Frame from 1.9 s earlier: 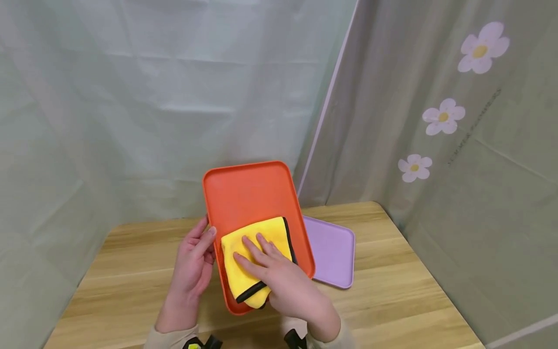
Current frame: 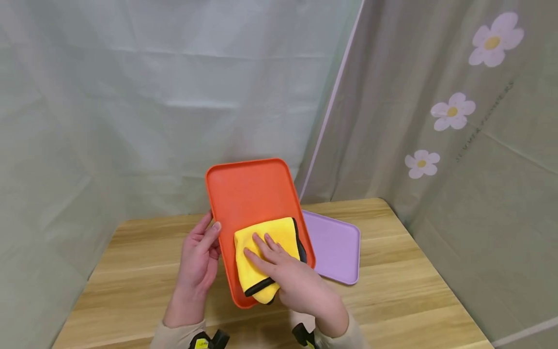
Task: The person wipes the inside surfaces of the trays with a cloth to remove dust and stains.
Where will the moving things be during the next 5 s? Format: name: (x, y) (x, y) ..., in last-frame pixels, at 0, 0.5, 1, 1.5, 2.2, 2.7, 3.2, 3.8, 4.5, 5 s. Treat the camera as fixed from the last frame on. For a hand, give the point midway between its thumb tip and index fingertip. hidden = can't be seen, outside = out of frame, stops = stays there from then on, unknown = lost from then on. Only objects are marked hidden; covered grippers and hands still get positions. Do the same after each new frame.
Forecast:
yellow cloth with black trim: (268, 257) (258, 266) (258, 266) (258, 265) (270, 258) (278, 255) (285, 251) (281, 253) (266, 265) (256, 275)
right hand: (257, 267) (249, 276) (248, 278) (250, 277) (264, 269) (272, 261) (280, 256) (275, 259) (257, 275) (248, 287)

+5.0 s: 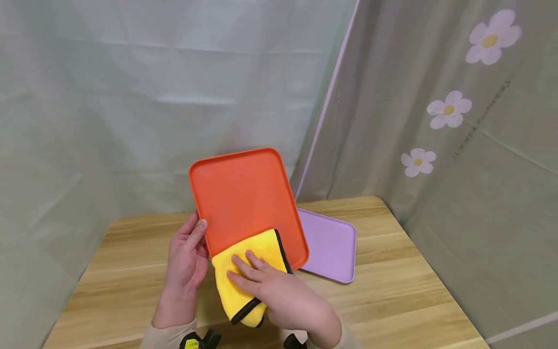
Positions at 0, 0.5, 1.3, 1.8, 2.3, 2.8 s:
yellow cloth with black trim: (250, 274) (268, 264) (285, 256) (293, 252) (290, 254) hidden
right hand: (242, 286) (263, 272) (278, 262) (285, 256) (280, 259) unknown

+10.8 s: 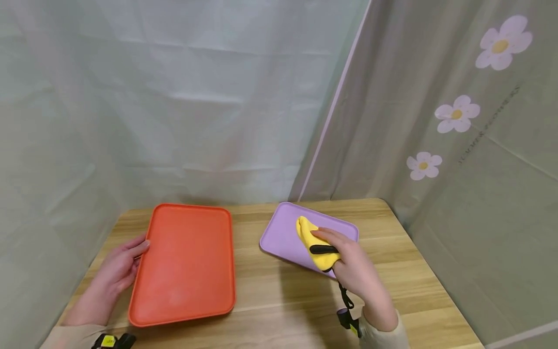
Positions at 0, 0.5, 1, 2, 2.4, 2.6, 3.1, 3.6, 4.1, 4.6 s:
yellow cloth with black trim: (318, 244) (320, 246) (318, 248) (321, 250) (321, 249) (321, 251) (328, 249) (342, 247) (347, 243) (346, 242)
right hand: (319, 246) (321, 247) (319, 247) (322, 249) (323, 249) (322, 249) (329, 249) (344, 249) (347, 245) (349, 242)

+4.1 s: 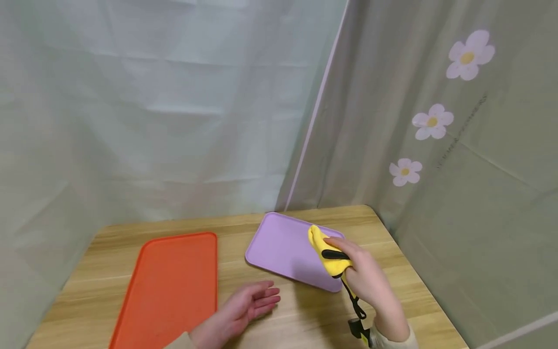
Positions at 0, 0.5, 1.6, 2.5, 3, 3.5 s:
yellow cloth with black trim: (330, 252) (329, 250) (334, 250) (333, 250) (328, 247) (320, 245)
purple tray: (295, 251) (295, 251) (298, 245) (294, 247) (287, 251) (283, 258)
left hand: (259, 284) (277, 282) (277, 269) (272, 266) (266, 268) (250, 262)

